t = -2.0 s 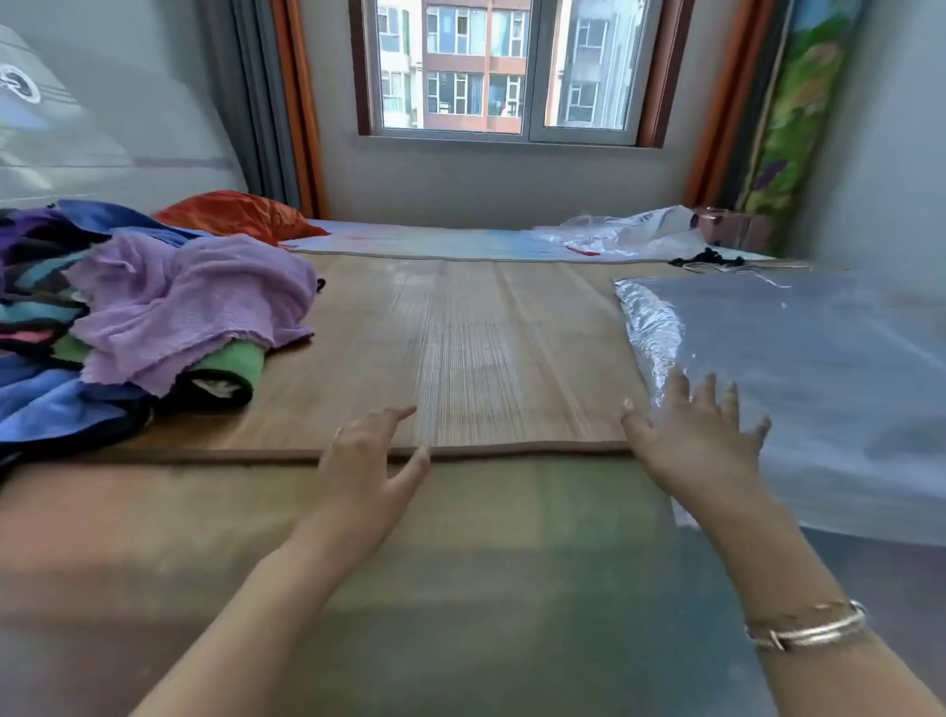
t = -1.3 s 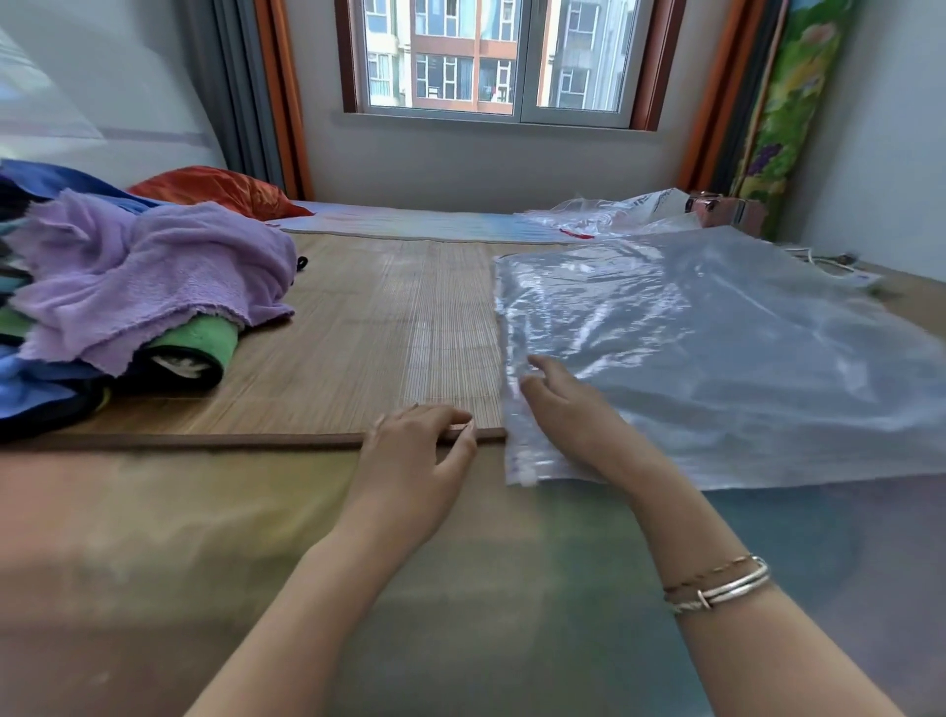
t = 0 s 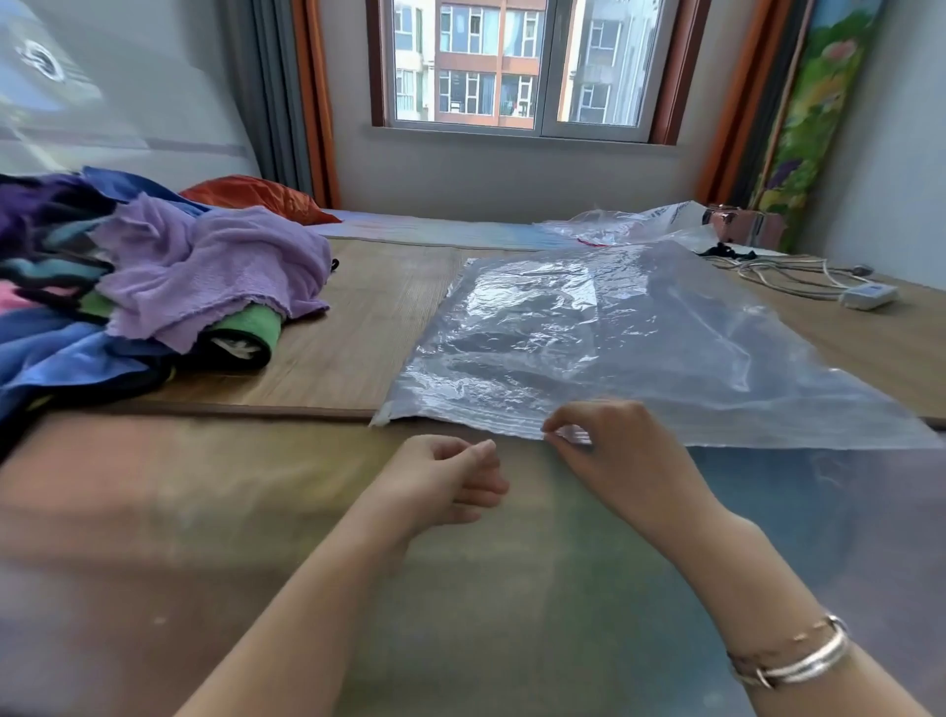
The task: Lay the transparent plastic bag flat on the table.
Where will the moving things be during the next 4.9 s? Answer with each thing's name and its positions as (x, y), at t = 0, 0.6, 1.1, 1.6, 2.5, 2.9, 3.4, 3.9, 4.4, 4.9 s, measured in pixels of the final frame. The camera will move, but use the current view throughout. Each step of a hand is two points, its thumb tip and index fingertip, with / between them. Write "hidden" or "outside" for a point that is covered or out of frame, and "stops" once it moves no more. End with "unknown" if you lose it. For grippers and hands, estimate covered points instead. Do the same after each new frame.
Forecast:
left hand: (495, 439)/(501, 465) (509, 434)/(511, 439) (511, 436)/(505, 432) (525, 417)/(526, 426) (515, 409)/(517, 424) (512, 412)/(502, 434) (509, 399)/(499, 433) (500, 408)/(501, 428) (488, 412)/(490, 437) (496, 397)/(503, 428)
right hand: (551, 426)/(541, 426) (552, 431)/(547, 436) (542, 431)/(536, 422) (528, 410)/(532, 416) (521, 424)/(520, 427) (513, 417)/(525, 424) (506, 420)/(521, 427) (504, 402)/(519, 407) (493, 414)/(533, 394) (548, 349)/(565, 381)

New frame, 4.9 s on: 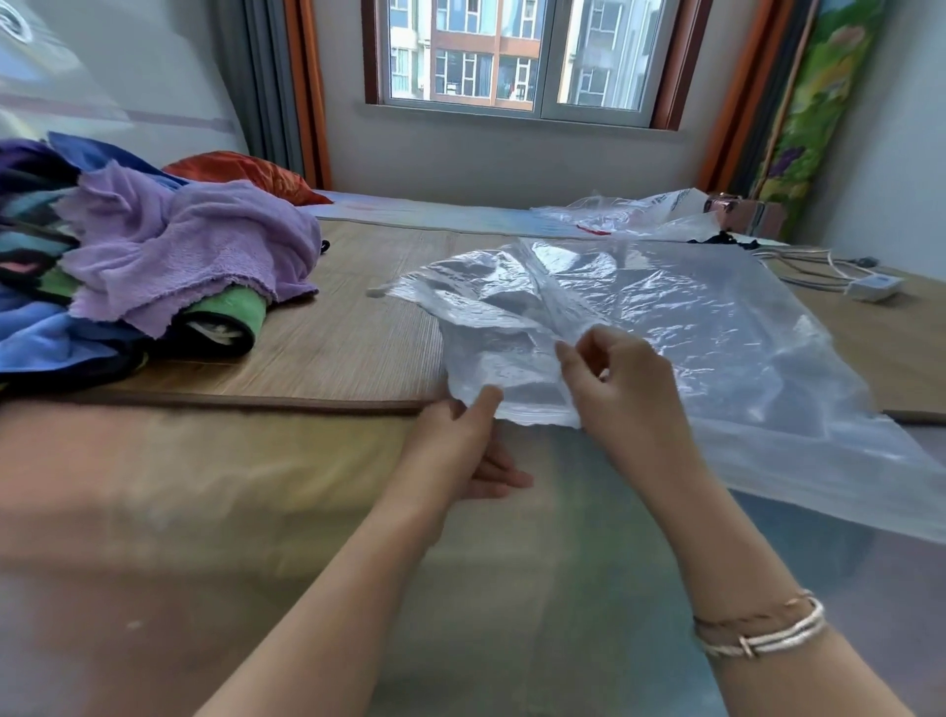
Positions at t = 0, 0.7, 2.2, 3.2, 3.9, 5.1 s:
transparent plastic bag: (665, 337) (699, 358) (503, 328) (519, 291) (454, 342) (514, 328)
left hand: (498, 389)/(505, 423) (465, 445)/(506, 395) (586, 400)/(574, 324) (559, 436)/(579, 422) (606, 466)/(513, 388) (445, 416)/(445, 379)
right hand: (556, 338)/(573, 373) (596, 300)/(594, 336) (565, 402)/(584, 365) (776, 228)/(770, 251) (631, 443)/(662, 437) (454, 401)/(459, 363)

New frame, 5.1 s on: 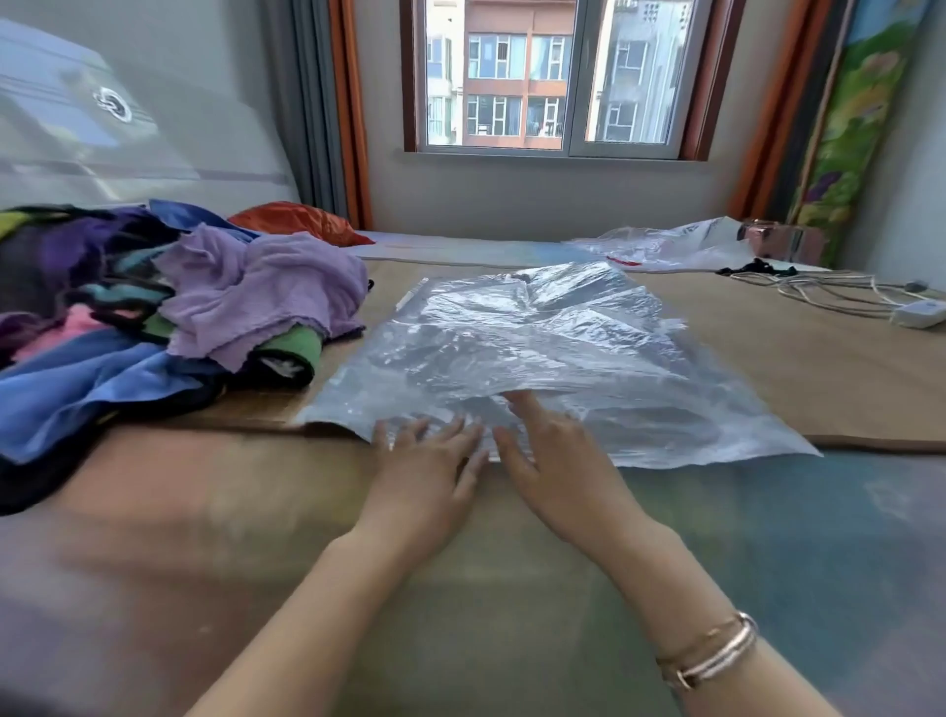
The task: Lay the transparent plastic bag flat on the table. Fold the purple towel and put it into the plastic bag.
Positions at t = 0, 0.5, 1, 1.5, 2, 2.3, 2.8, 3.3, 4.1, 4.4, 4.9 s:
transparent plastic bag: (547, 362) (669, 366) (706, 359) (700, 363) (721, 364) (731, 360) (702, 349) (739, 353) stops
light purple towel: (263, 288) (263, 288) (263, 288) (263, 288) (263, 288) (263, 288) (263, 288) (263, 288) (316, 328) (379, 365) (395, 358)
green and gray towel with black trim: (285, 352) (285, 352) (285, 352) (285, 352) (285, 352) (285, 352) (285, 352) (285, 352) (214, 362) (224, 381) (220, 391)
left hand: (484, 441)/(484, 407) (495, 411)/(501, 337) (463, 405)/(493, 404) (465, 398)/(473, 389) (468, 372)/(476, 346) (476, 364)/(487, 351) (387, 392)/(396, 381) (240, 374)/(238, 358) (355, 364)/(389, 384) (369, 396)/(360, 364) (335, 428)/(309, 353)
right hand: (493, 427)/(497, 393) (564, 436)/(593, 374) (587, 444)/(579, 393) (577, 441)/(580, 412) (617, 443)/(639, 463) (603, 442)/(626, 437) (548, 397)/(561, 399) (368, 398)/(357, 400) (405, 355)/(371, 380) (448, 385)/(434, 365) (501, 376)/(474, 354)

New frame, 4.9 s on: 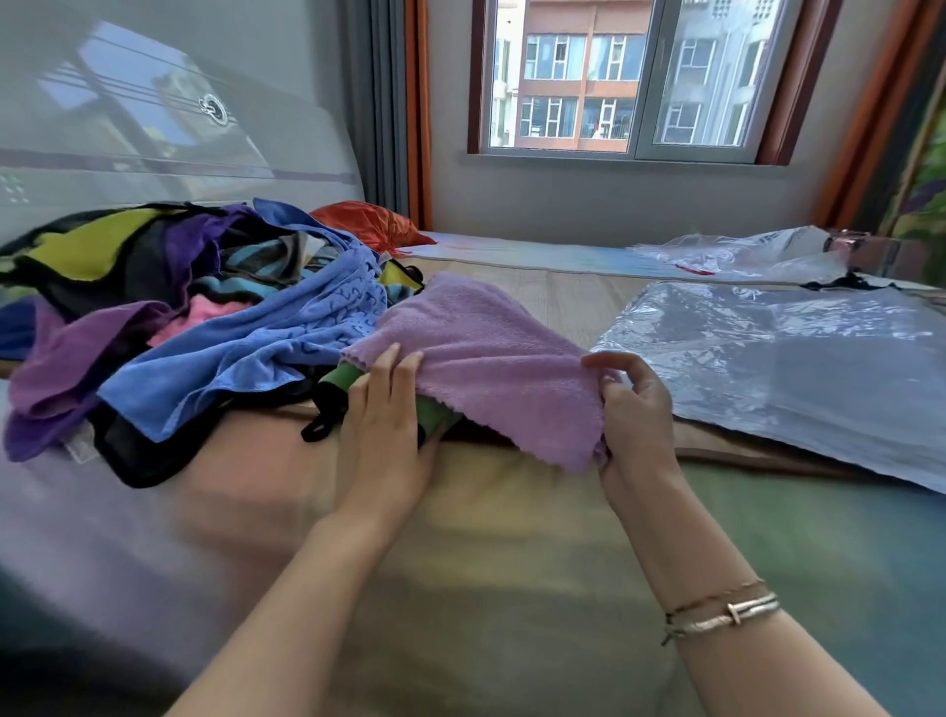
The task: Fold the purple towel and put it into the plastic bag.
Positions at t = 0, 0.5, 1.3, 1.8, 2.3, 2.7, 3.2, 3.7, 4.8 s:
light purple towel: (488, 362) (567, 375) (542, 371) (532, 288) (603, 280) (587, 447) (579, 421) (599, 462) (608, 511)
green and gray towel with black trim: (347, 387) (469, 342) stops
left hand: (433, 429)/(415, 354) (432, 429)/(436, 326) (457, 394)/(453, 348) (416, 205)/(436, 213) outside (441, 251)/(421, 260) (438, 237)/(439, 251) (471, 334)/(472, 332) (477, 495)/(479, 486)
right hand: (606, 388)/(585, 365) (706, 399)/(687, 382) (688, 403)/(671, 360) (642, 318)/(630, 297) outside (767, 253)/(763, 271) (713, 262)/(671, 259) (783, 340)/(749, 328) (738, 473)/(725, 469)

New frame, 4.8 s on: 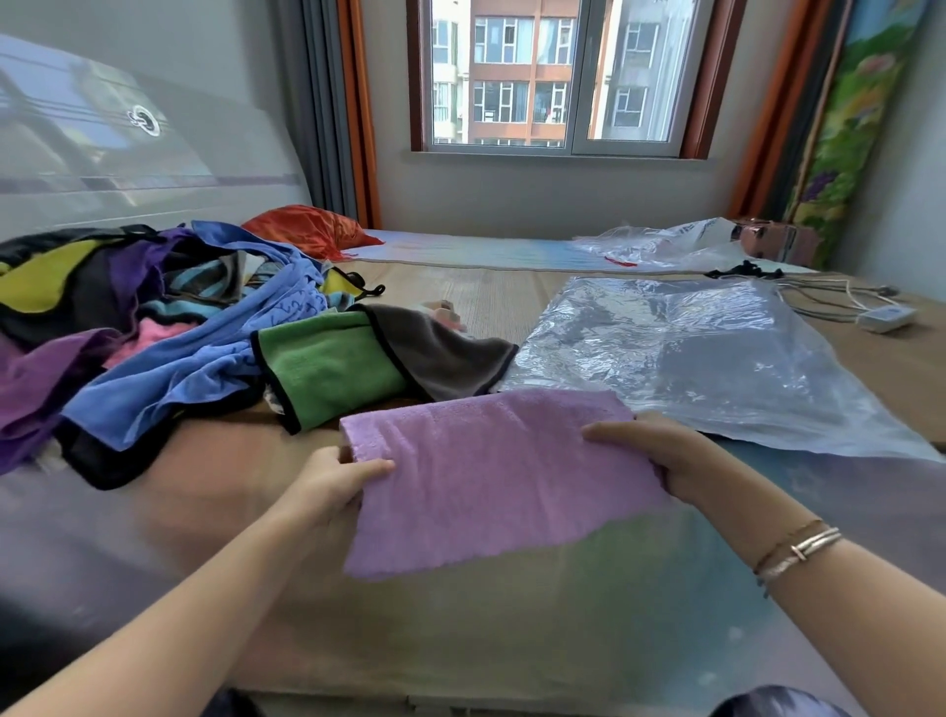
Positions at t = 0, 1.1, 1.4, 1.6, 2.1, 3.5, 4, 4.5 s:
transparent plastic bag: (695, 355) (695, 355) (695, 355) (694, 339) (697, 336) (664, 364) (652, 383) (664, 400)
light purple towel: (503, 476) (640, 421) (676, 438) (666, 446) (662, 431) (597, 364) (588, 367) (579, 370)
left hand: (391, 471)/(393, 464) (560, 373)/(553, 365) (570, 405)/(556, 373) (574, 391)/(564, 388) (550, 330)/(573, 302) (520, 380)/(552, 294) (477, 328)/(491, 333) (570, 416)/(521, 358)
right hand: (574, 438)/(575, 436) (654, 396)/(648, 369) (694, 402)/(667, 370) (698, 400)/(686, 386) (727, 418)/(723, 402) (544, 394)/(548, 374) unknown

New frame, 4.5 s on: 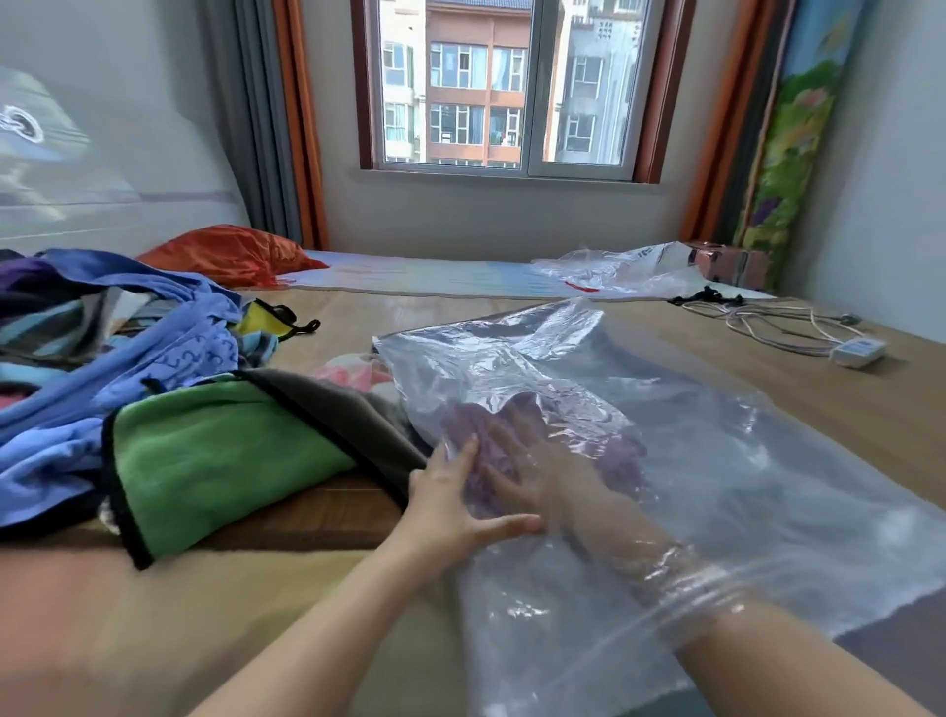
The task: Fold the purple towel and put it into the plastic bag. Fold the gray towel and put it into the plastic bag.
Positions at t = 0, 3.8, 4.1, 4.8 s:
transparent plastic bag: (650, 473) (641, 429) (619, 410) (619, 410)
left hand: (539, 515)/(474, 426) (444, 464)/(442, 428) (373, 535)/(380, 503) (205, 509)/(148, 501)
right hand: (484, 455)/(493, 410) (591, 509)/(585, 497) (561, 619)/(560, 547) (313, 560)/(303, 552)

